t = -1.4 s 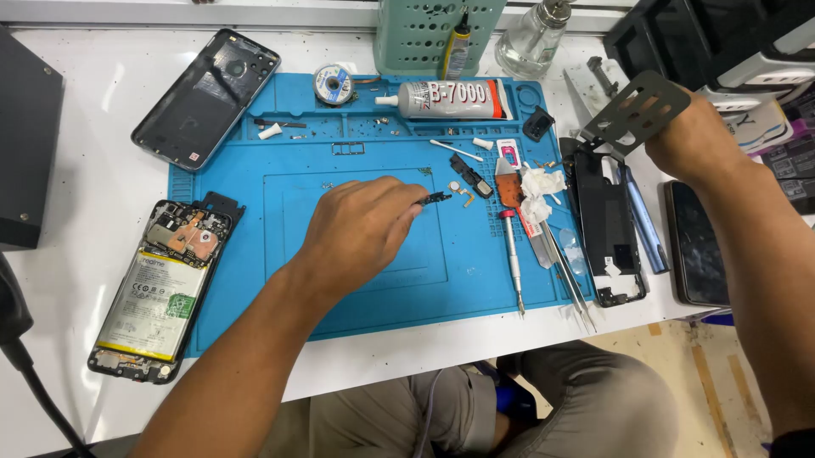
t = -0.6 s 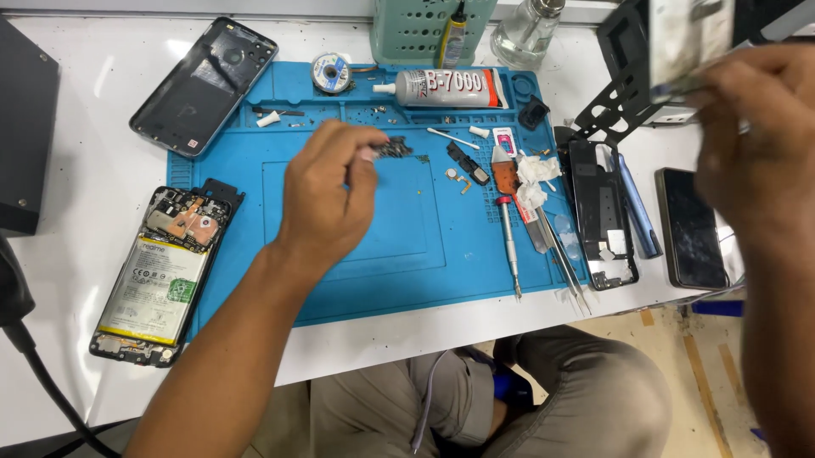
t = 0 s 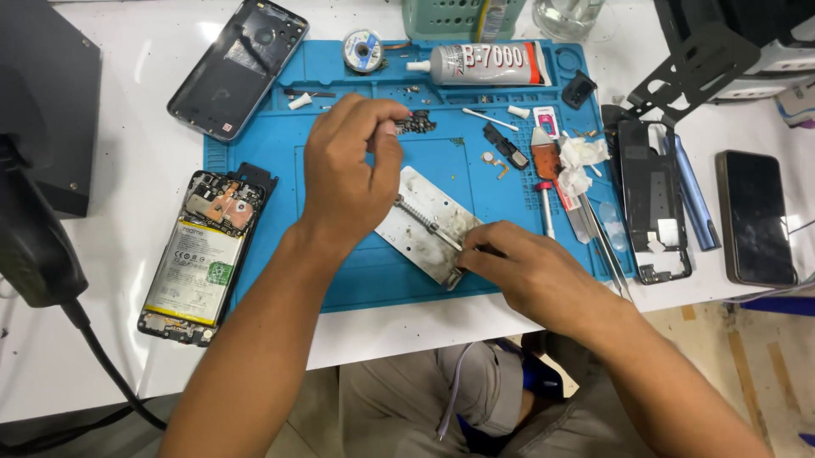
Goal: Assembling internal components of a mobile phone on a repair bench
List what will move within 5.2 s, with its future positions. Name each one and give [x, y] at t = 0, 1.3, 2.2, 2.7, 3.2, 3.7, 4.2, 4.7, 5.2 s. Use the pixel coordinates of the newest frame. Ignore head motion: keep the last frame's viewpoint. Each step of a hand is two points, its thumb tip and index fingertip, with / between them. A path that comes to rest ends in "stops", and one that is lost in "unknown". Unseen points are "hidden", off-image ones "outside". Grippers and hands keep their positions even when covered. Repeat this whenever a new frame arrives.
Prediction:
small black circuit board: [413, 123] [477, 221] [452, 254] [452, 256] [454, 256] [452, 256] [460, 255] [460, 257] [457, 261]
left hand: [387, 121]/[407, 115] [457, 191]/[474, 190] [428, 243]/[436, 255] [422, 275]/[427, 267] [425, 261]/[425, 269] [423, 247]/[416, 262] [426, 245]/[405, 260] [430, 258]/[425, 272] [413, 274]/[414, 277]
right hand: [486, 250]/[463, 260] [485, 253]/[503, 222] [475, 245]/[461, 232] [475, 248]/[462, 235] [470, 254]/[457, 240] [467, 278]/[462, 234] [467, 276]/[464, 241] [472, 267]/[464, 243] [470, 274]/[466, 244]

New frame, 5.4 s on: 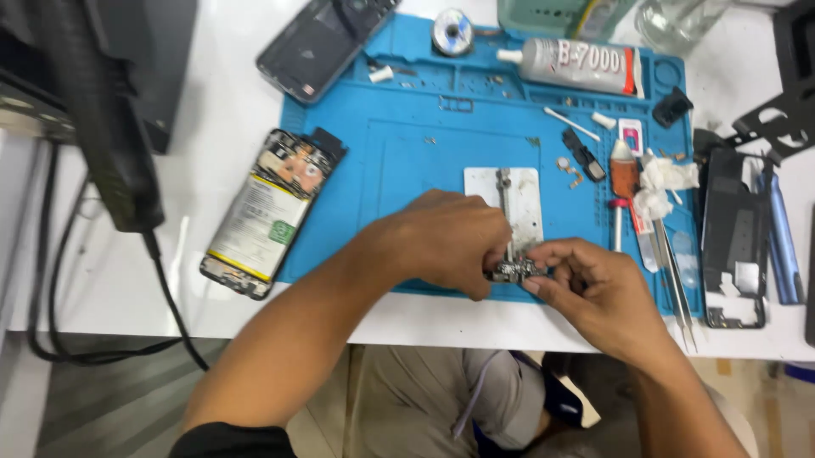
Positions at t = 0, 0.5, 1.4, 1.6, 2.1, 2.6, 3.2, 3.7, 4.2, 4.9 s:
small black circuit board: [516, 270] [516, 268] [528, 263] [523, 262] [524, 267] [524, 268] [526, 264] [528, 254] [528, 256] [524, 268]
left hand: [472, 283]/[475, 278] [488, 287]/[478, 267] [502, 270]/[482, 269] [491, 255]/[480, 270] [483, 254]/[468, 266] [488, 256]/[476, 272] [488, 255]/[474, 270] [498, 236]/[470, 245] [497, 239]/[470, 243] [491, 256]/[466, 259]
right hand: [531, 282]/[530, 254] [526, 281]/[524, 254] [536, 277]/[531, 251] [531, 277]/[528, 251] [536, 278]/[531, 254] [537, 278]/[533, 253] [540, 274]/[533, 252] [550, 256]/[535, 250] [547, 262]/[537, 248] [534, 278]/[531, 255]

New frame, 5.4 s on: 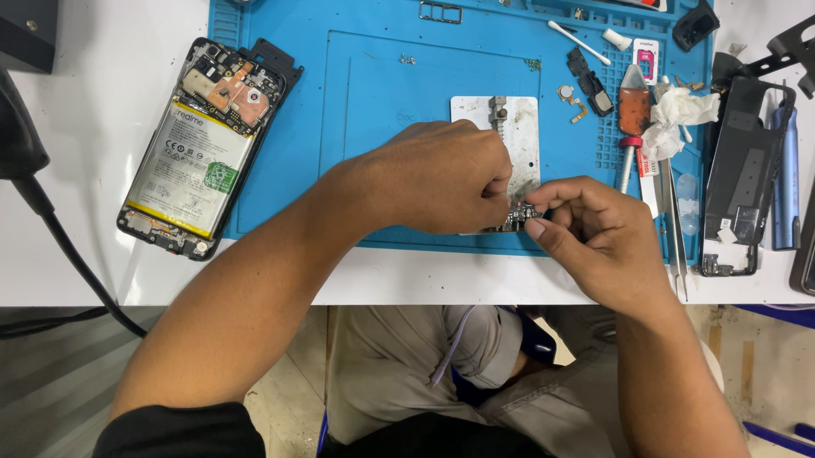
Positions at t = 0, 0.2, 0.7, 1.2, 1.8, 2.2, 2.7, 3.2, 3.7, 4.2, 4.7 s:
left hand: [484, 203]/[456, 207] [486, 205]/[460, 209] [486, 203]/[458, 209] [483, 203]/[459, 210] [482, 206]/[464, 221] [481, 205]/[467, 223] [480, 203]/[462, 218] [464, 226]/[459, 230] [466, 227]/[464, 224] [467, 226]/[470, 226] [478, 207]/[472, 229]

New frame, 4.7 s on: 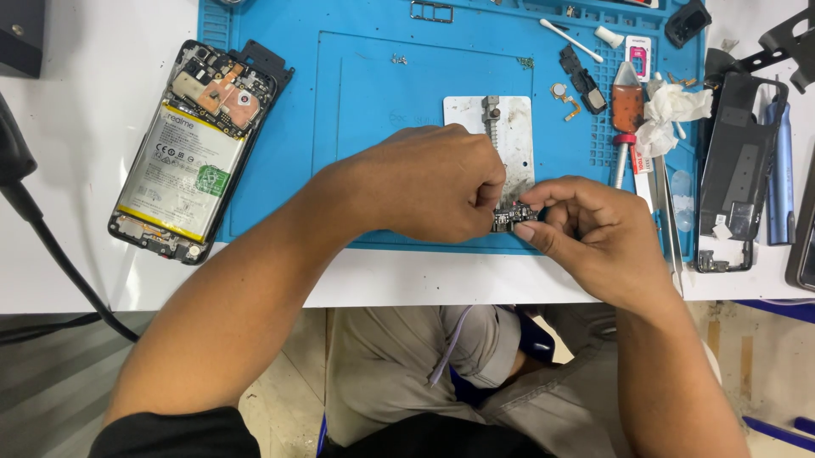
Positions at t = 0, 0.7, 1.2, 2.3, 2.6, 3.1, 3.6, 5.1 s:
left hand: [472, 208]/[467, 230] [479, 202]/[464, 226] [483, 206]/[467, 230] [459, 169]/[499, 188] [470, 187]/[493, 214] [468, 192]/[474, 216] [464, 191]/[470, 216] [476, 218]/[479, 210]

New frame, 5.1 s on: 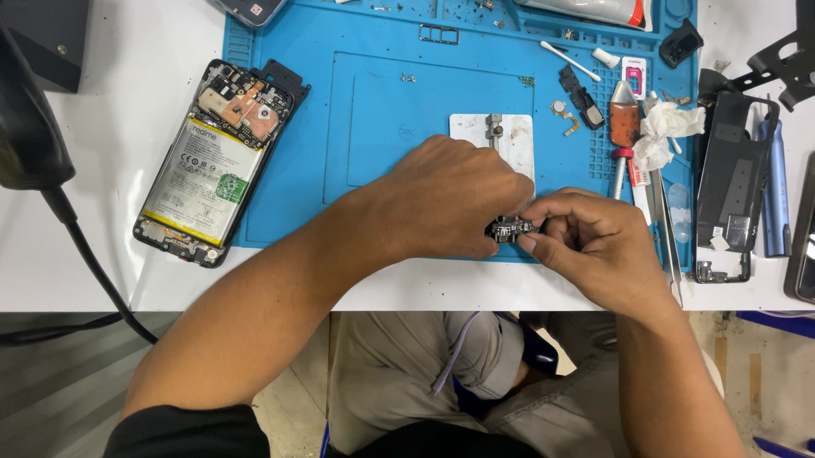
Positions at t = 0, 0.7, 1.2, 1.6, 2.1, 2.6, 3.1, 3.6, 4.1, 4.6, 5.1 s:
left hand: [480, 228]/[483, 219] [483, 226]/[483, 217] [481, 229]/[492, 222] [481, 238]/[491, 222] [499, 251]/[486, 225] [490, 235]/[487, 231] [491, 237]/[482, 240] [480, 230]/[455, 234] [465, 222]/[447, 234] stops
right hand: [524, 240]/[525, 219] [523, 240]/[526, 221] [523, 240]/[525, 223] [524, 238]/[529, 219] [538, 234]/[548, 239] [533, 232]/[542, 237] [532, 234]/[539, 223] [525, 228]/[520, 207] stops

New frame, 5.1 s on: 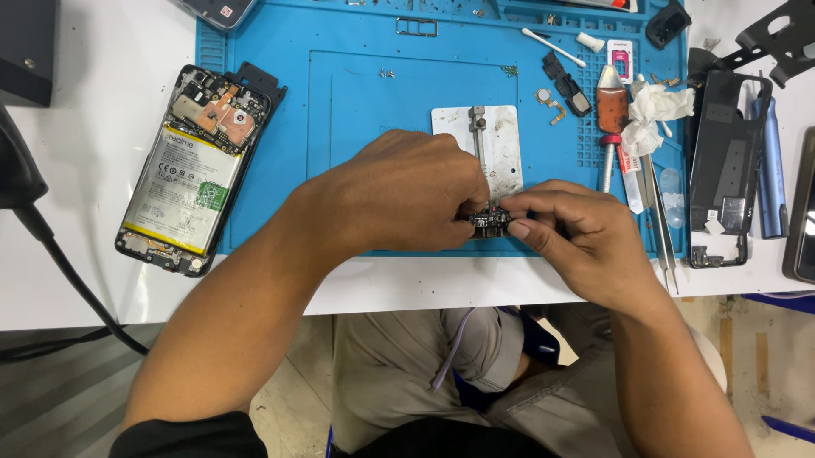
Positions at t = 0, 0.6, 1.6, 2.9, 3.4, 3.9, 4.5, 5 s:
left hand: [450, 214]/[433, 231] [451, 222]/[440, 230] [456, 220]/[434, 233] [444, 220]/[432, 227] [446, 221]/[437, 224] [455, 226]/[450, 215] [452, 223]/[440, 224] [453, 227]/[438, 224]
right hand: [513, 224]/[504, 204] [518, 222]/[508, 204] [501, 240]/[502, 206] [520, 200]/[534, 222] [529, 211]/[484, 202] [500, 250]/[482, 196] [497, 252]/[486, 199] [492, 250]/[484, 207]

